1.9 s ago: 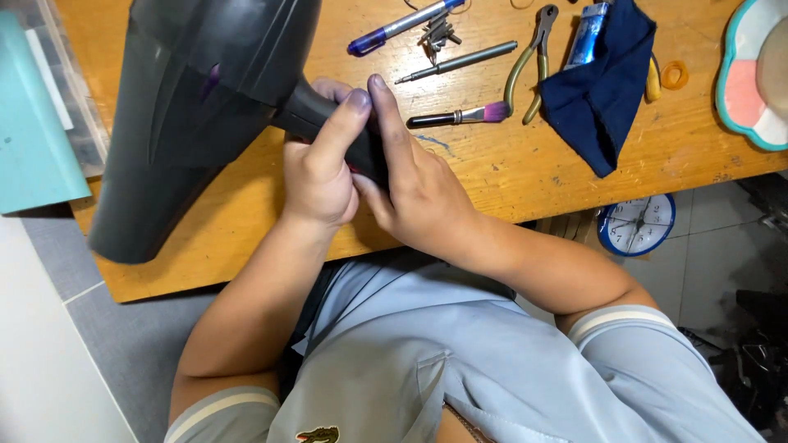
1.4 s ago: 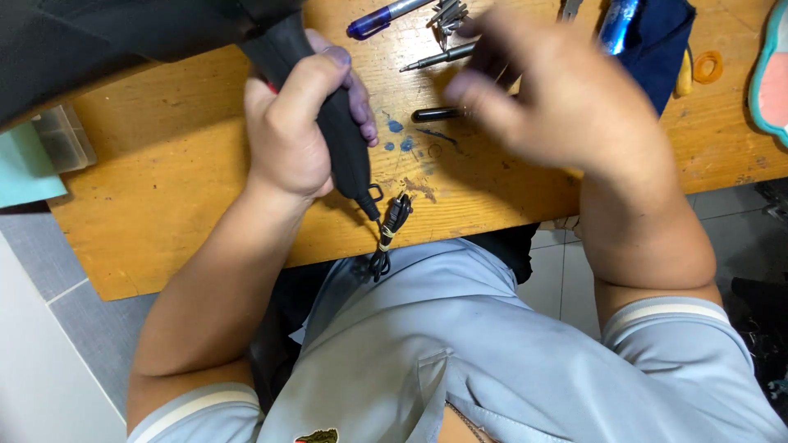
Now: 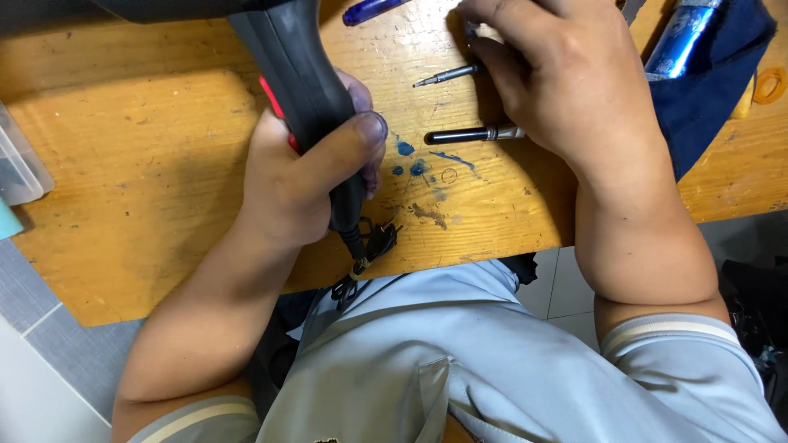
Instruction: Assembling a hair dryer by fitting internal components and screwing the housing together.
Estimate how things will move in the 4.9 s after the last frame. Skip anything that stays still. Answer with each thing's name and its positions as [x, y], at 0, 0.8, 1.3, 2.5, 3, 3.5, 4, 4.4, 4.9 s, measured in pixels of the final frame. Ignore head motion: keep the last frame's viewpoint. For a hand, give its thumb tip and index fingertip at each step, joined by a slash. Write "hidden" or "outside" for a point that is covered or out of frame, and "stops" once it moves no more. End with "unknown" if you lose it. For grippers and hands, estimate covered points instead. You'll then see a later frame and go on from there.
black hair dryer: [273, 31] [289, 24] [298, 23] [299, 47] [363, 43] [293, 77] [296, 106] [293, 116] [266, 106]
gray precision screwdriver: [463, 71] [463, 71] [463, 71] [463, 71] [463, 71] [463, 71] [463, 71] [463, 71] [521, 71]
clump of screws and metal bits: [473, 22] [481, 5] [466, 21] outside [485, 43] stops
blue and silver pen: [384, 5] outside hidden hidden hidden hidden hidden hidden hidden
small silver screw: hidden hidden hidden hidden hidden [401, 193] [398, 214] [395, 212] [369, 217]
left hand: [377, 125]/[366, 123] [394, 139]/[376, 132] [401, 138]/[380, 131] [351, 195]/[371, 174] [419, 172]/[413, 133] [373, 149]/[381, 135] [369, 155]/[377, 138] [364, 159]/[369, 130] [343, 149]/[344, 117]
right hand: [478, 29]/[468, 11] [486, 27]/[510, 2] [472, 39]/[492, 10] outside [499, 57]/[507, 55] [413, 185]/[416, 186] [406, 207]/[407, 204] [398, 222]/[401, 203] [547, 82]/[545, 50]

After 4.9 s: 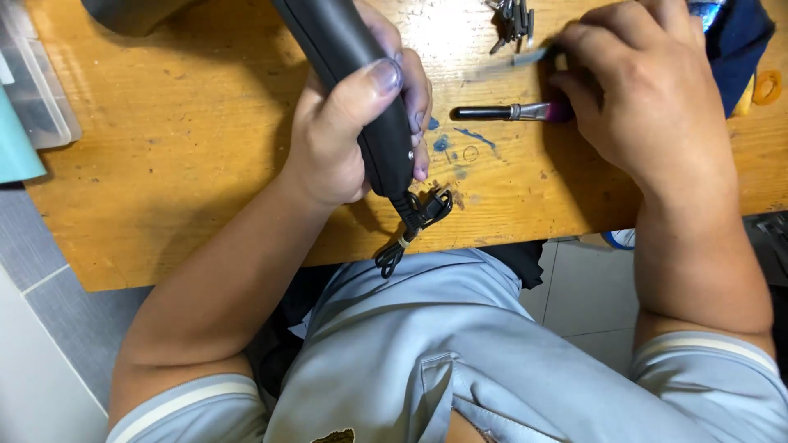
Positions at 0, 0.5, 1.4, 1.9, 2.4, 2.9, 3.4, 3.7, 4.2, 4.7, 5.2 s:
black hair dryer: [326, 31] [338, 47] [349, 53] [360, 52] [360, 55] [353, 39] [353, 36] [353, 37] [365, 40] [371, 38] [371, 29]
gray precision screwdriver: [542, 54] [542, 130] [514, 148] [515, 150] [535, 143] [529, 124] [526, 133] [524, 139] [521, 148] [515, 155] [503, 151]
small silver screw: [410, 155] [405, 153] [409, 149] [412, 147] [416, 149] [412, 136] [410, 138] [407, 140] [411, 145] [413, 149] hidden
left hand: [396, 76]/[393, 55] [389, 72]/[392, 55] [404, 77]/[397, 66] [417, 76]/[405, 68] [421, 84]/[404, 87] [413, 71]/[398, 65] [415, 71]/[399, 61] [413, 72]/[397, 62] [423, 76]/[406, 76] [430, 82]/[410, 106] [428, 78]/[413, 97]
right hand: [567, 65]/[567, 34] [597, 120]/[575, 100] [567, 133]/[543, 120] [562, 148]/[551, 126] [578, 135]/[579, 122] [567, 116]/[586, 103] [570, 123]/[582, 144] [541, 153]/[553, 129] [545, 162]/[563, 144] [531, 174]/[547, 139] [502, 153]/[521, 134]

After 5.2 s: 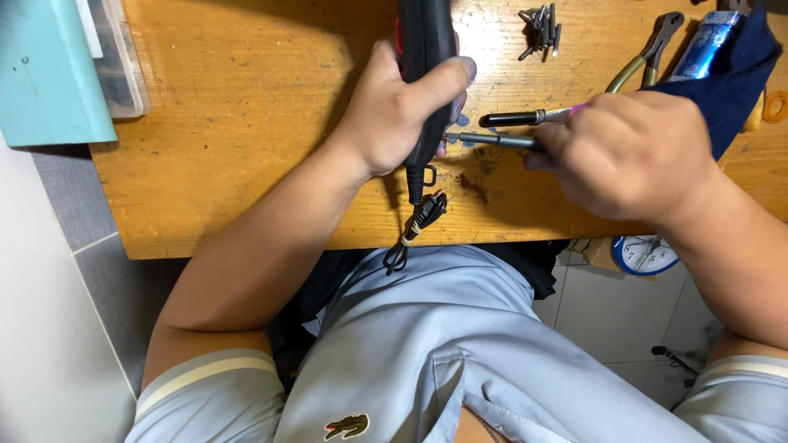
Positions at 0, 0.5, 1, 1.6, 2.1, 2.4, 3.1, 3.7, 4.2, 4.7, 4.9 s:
black hair dryer: [425, 25] [427, 23] [441, 14] [423, 13] [429, 27] [428, 26] [432, 29] [429, 21] outside outside outside
gray precision screwdriver: [532, 144] [524, 146] [514, 152] [530, 150] [531, 152] [502, 143] [506, 145] [510, 144] [590, 16] [574, 39] [580, 34]
left hand: [472, 69]/[455, 88] [476, 69]/[458, 95] [487, 86]/[463, 115] [473, 74]/[453, 88] [478, 81]/[455, 107] [476, 74]/[458, 93] [478, 81]/[452, 99] [477, 72]/[456, 88] [465, 61]/[452, 50] [465, 62]/[452, 52] [466, 64]/[447, 55]
right hand: [530, 146]/[549, 130] [530, 155]/[541, 143] [520, 161]/[530, 166] [506, 166]/[534, 139] [510, 171]/[516, 152] [525, 131]/[542, 149] [511, 147]/[520, 135] [529, 139]/[534, 129] [556, 19]/[585, 15] [528, 46]/[551, 18] [526, 48]/[547, 23]

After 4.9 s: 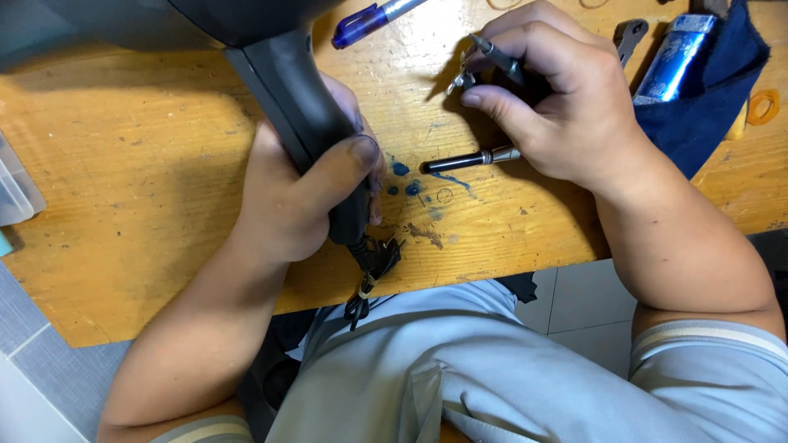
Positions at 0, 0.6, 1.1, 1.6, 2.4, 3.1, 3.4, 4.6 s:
black hair dryer: [261, 43] [329, 49] [347, 51] [371, 66] [282, 109] [206, 155] [172, 158] [348, 111]
gray precision screwdriver: [517, 71] [494, 89] [483, 96] [474, 90] [622, 95] [564, 56] [525, 93] [467, 148]
clump of screws and metal bits: [465, 79] hidden hidden hidden [486, 83] stops
left hand: [372, 146]/[354, 128] [384, 142]/[370, 85] [376, 131]/[330, 150] [387, 139]/[342, 141] [342, 175]/[384, 141] [366, 160]/[370, 178] [349, 150]/[355, 172] [393, 158]/[415, 166]
right hand: [458, 89]/[479, 60] [483, 93]/[463, 63] [483, 87]/[472, 67] [494, 79]/[485, 61] [576, 94]/[602, 72] [513, 75]/[525, 65] [475, 113]/[495, 103] [409, 141]/[417, 143]

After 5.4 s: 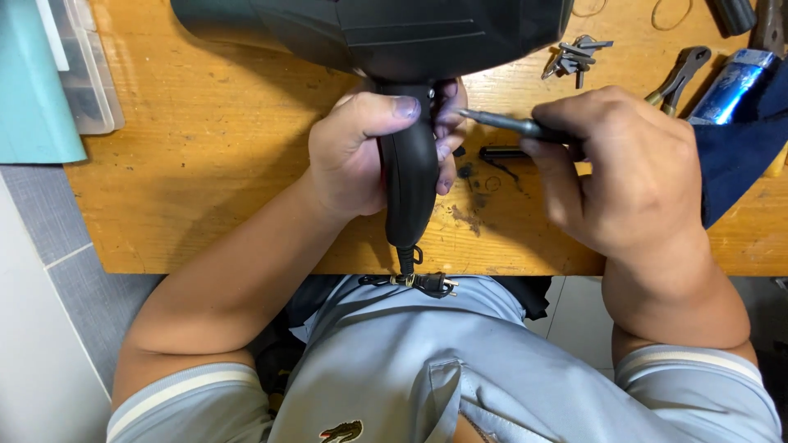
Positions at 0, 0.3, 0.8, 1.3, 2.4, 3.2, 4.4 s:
black hair dryer: [396, 55] [395, 53] [397, 54] [402, 55] [398, 44] [410, 62] [417, 54]
gray precision screwdriver: [542, 130] [522, 112] [518, 112] [520, 112] [562, 96] [576, 140] [575, 195]
left hand: [410, 112]/[457, 99] [415, 105]/[452, 94] [419, 110]/[461, 97] [436, 109]/[448, 126] [420, 84]/[440, 108] [398, 113]/[450, 130] [373, 114]/[461, 160]
right hand: [536, 126]/[551, 112] [537, 105]/[539, 93] [532, 107]/[535, 93] [531, 101]/[531, 90] [585, 108]/[677, 59] [581, 157]/[607, 126] [557, 223]/[581, 179]

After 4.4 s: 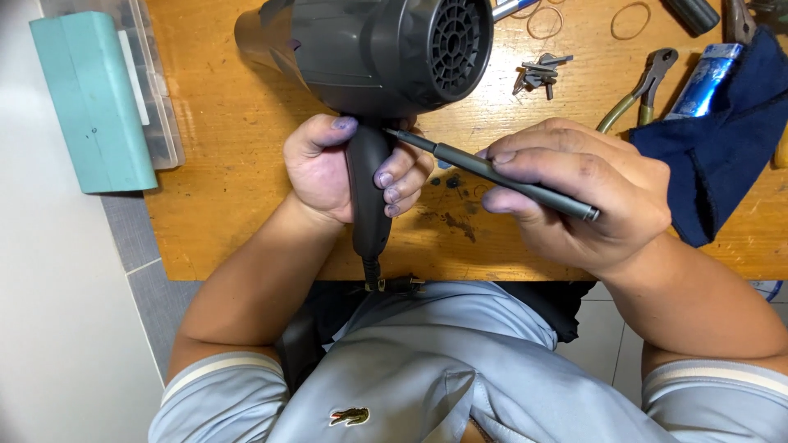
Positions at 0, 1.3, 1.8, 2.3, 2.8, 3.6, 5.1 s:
black hair dryer: [376, 80] [366, 67] [358, 69] stops
gray precision screwdriver: [499, 176] [508, 92] [511, 96] [513, 94] [516, 90] [509, 89] [508, 90]
left hand: [347, 129]/[425, 162] [414, 116]/[400, 138] [411, 115]/[398, 148] [413, 114]/[406, 149] [415, 123]/[403, 153] [409, 120]/[399, 151] [410, 117]/[403, 141]
right hand: [485, 201]/[505, 162] [557, 69]/[566, 101] [546, 96]/[565, 80] [557, 69]/[548, 98] [547, 80]/[563, 74] [531, 88]/[552, 77] [531, 90]/[548, 77]

